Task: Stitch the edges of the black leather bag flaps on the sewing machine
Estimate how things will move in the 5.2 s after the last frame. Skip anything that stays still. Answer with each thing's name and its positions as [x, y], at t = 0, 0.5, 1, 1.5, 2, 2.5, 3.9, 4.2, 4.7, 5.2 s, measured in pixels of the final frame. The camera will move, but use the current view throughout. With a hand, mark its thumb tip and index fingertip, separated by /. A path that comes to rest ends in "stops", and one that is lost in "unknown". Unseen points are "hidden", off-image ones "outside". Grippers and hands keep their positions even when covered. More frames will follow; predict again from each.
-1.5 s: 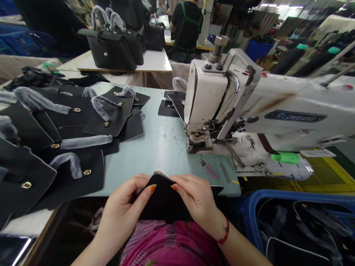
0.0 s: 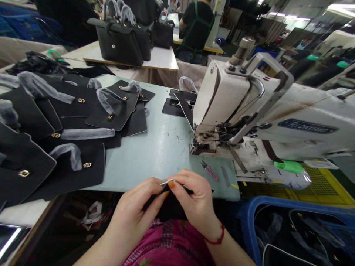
black leather bag flap with wrapped handle: [169, 203] [166, 199] [140, 166] [162, 178] [180, 134] [185, 132] [184, 133] [184, 131] [183, 130] [181, 127]
left hand: [163, 196]/[164, 200] [155, 192]/[159, 193] [135, 206]/[146, 193] [154, 203]/[159, 194] [181, 150]/[179, 149] [186, 140]/[185, 140] [187, 143]/[186, 143] [187, 141]/[185, 141] [186, 141]/[184, 140] [184, 143]/[182, 142]
right hand: [171, 183]/[162, 185] [171, 181]/[167, 188] [183, 183]/[166, 177] [172, 197]/[161, 193] [189, 160]/[186, 171] [193, 148]/[187, 158] [195, 148]/[187, 159] [193, 148]/[185, 157] [191, 147]/[183, 153] [191, 147]/[184, 156]

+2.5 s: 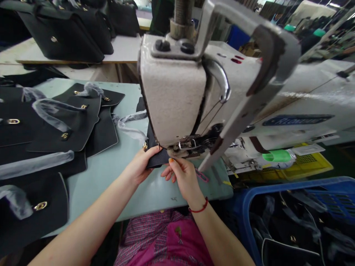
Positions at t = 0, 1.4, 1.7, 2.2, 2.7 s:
black leather bag flap with wrapped handle: [154, 144] [152, 145] [152, 142] [151, 141] [147, 139]
right hand: [171, 158]/[166, 171] [172, 158]/[166, 172] [171, 157]/[163, 170] [169, 156]/[160, 165] [169, 157]/[161, 169]

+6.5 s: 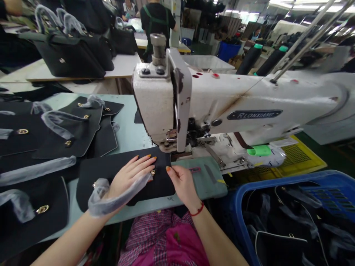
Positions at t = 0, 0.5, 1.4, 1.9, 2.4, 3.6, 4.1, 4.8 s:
black leather bag flap with wrapped handle: [126, 177] [119, 179] [122, 174] [121, 178] [121, 178] [118, 169] [125, 166] [136, 160]
left hand: [147, 177]/[152, 167] [145, 179]/[151, 168] [147, 164]/[146, 157] [146, 164]/[147, 156] [148, 166]/[147, 156] [146, 162]/[147, 158] [147, 152]/[143, 149] [161, 177]/[165, 182]
right hand: [168, 168]/[173, 179] [169, 166]/[175, 178] [168, 176]/[168, 187] [169, 175]/[168, 187] [170, 175]/[167, 187] [169, 172]/[168, 186] [168, 160]/[167, 176] [166, 156]/[166, 169]

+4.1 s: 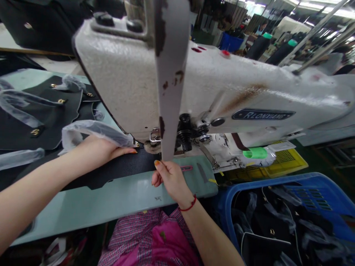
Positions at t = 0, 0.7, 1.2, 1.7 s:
black leather bag flap with wrapped handle: [97, 168] [117, 162] stops
left hand: [132, 150]/[129, 145] [147, 179]/[151, 183] [151, 159]/[146, 172] [150, 158]/[142, 174]
right hand: [156, 160]/[155, 177] [154, 155]/[154, 169] stops

